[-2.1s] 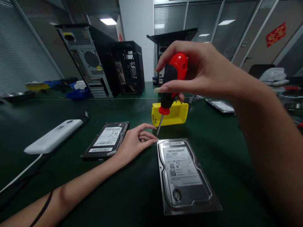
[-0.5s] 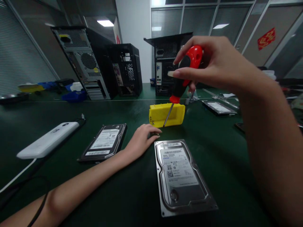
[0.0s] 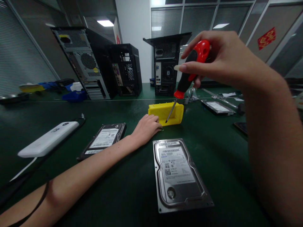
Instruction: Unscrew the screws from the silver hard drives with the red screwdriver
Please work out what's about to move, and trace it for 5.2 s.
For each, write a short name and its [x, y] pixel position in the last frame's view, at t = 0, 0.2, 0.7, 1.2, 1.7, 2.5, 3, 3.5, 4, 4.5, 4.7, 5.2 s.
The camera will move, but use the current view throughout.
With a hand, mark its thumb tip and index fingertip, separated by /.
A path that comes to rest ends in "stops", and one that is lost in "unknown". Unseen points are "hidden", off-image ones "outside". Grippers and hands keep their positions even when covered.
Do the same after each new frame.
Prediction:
red and black screwdriver: [187, 77] [187, 78] [186, 77] [176, 81] [165, 95] [163, 95] [162, 96] [163, 95] [161, 97] [160, 97] [160, 97] [154, 96]
left hand: [160, 129]/[161, 129] [163, 130]/[163, 130] [164, 129]/[164, 130] [152, 142]/[154, 142] [153, 141]/[156, 140] [152, 140]/[156, 141] [152, 140]/[157, 141] [152, 141]/[157, 142] [152, 141]/[156, 141] [153, 141]/[156, 140] [156, 141]/[155, 140] [156, 139]/[155, 142]
right hand: [181, 72]/[182, 59] [181, 73]/[182, 60] [180, 75]/[182, 61] [170, 78]/[168, 67] [158, 91]/[154, 81] [156, 90]/[156, 81] [156, 91]/[154, 81] [156, 91]/[155, 82] [153, 93]/[153, 82] [152, 93]/[151, 82] [151, 94]/[149, 80] [144, 93]/[141, 79]

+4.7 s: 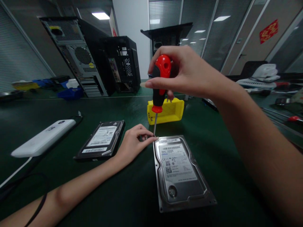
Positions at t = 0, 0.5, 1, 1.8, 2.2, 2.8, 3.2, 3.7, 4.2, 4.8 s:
red and black screwdriver: [160, 91] [153, 90] [152, 91] [157, 91] [154, 91] [152, 91] [152, 91] stops
left hand: [156, 138]/[155, 138] [156, 137]/[155, 139] [157, 137]/[154, 138] [156, 138]/[156, 138] [156, 137]/[156, 137] [156, 134]/[157, 131] stops
right hand: [150, 87]/[147, 73] [142, 86]/[139, 71] [138, 80]/[138, 66] [145, 78]/[146, 72] [147, 70]/[139, 74] [136, 73]/[134, 71] [139, 73]/[139, 71] [132, 72]/[138, 67] [133, 71]/[136, 68] [135, 74]/[136, 68]

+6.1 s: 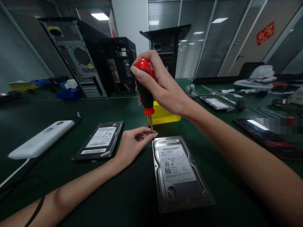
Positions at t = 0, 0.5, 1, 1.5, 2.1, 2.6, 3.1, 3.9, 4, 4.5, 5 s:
left hand: [156, 135]/[156, 134] [155, 136]/[155, 134] [150, 138]/[153, 136] [151, 138]/[155, 137] [151, 139]/[155, 138] [152, 139]/[156, 138] [158, 138]/[157, 140] [148, 141]/[156, 137] stops
right hand: [136, 71]/[136, 68] [138, 69]/[139, 65] [139, 67]/[141, 63] [140, 69]/[141, 66] [138, 71]/[139, 65] [132, 76]/[141, 65] [137, 68]/[134, 66] [142, 60]/[136, 63] [140, 61]/[139, 64] [137, 67]/[140, 63] [145, 56]/[135, 61]

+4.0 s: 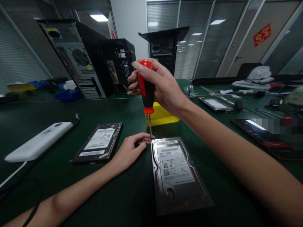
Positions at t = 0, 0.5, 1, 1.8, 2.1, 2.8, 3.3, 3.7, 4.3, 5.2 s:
left hand: [146, 142]/[155, 138] [146, 144]/[155, 138] [146, 144]/[155, 139] [147, 143]/[155, 139] [150, 141]/[156, 140] [150, 141]/[156, 140] [152, 142]/[155, 139] [152, 141]/[156, 139] [153, 142]/[156, 139] [153, 139]/[155, 141]
right hand: [137, 63]/[137, 66] [134, 70]/[138, 65] [142, 58]/[132, 63] [139, 64]/[132, 67] [136, 63]/[133, 67] [140, 57]/[127, 67] [134, 65]/[135, 70] [132, 72]/[134, 71] [139, 60]/[126, 66] [140, 65]/[142, 68]

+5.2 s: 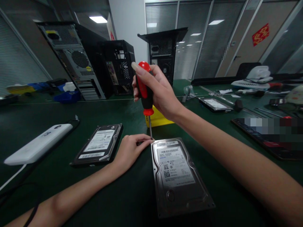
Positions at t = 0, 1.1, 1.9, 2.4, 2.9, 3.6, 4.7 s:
right hand: [139, 68]/[141, 70] [135, 72]/[141, 73] [146, 65]/[147, 75] [150, 64]/[140, 71] [147, 64]/[141, 63] [146, 60]/[129, 62] [140, 67]/[141, 68]

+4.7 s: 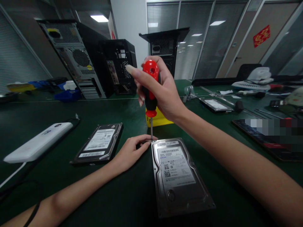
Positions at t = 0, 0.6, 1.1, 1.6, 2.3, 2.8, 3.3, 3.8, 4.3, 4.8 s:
right hand: [143, 66]/[143, 67] [142, 60]/[144, 69] [144, 57]/[137, 70] [150, 57]/[146, 70] [142, 63]/[142, 69] [138, 68]/[127, 62] [131, 76]/[133, 68] [139, 66]/[133, 62] [135, 72]/[140, 68] [133, 72]/[140, 68]

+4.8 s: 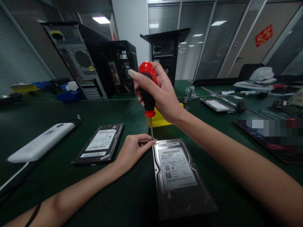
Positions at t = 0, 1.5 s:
left hand: [156, 141]/[157, 144] [156, 138]/[156, 136]

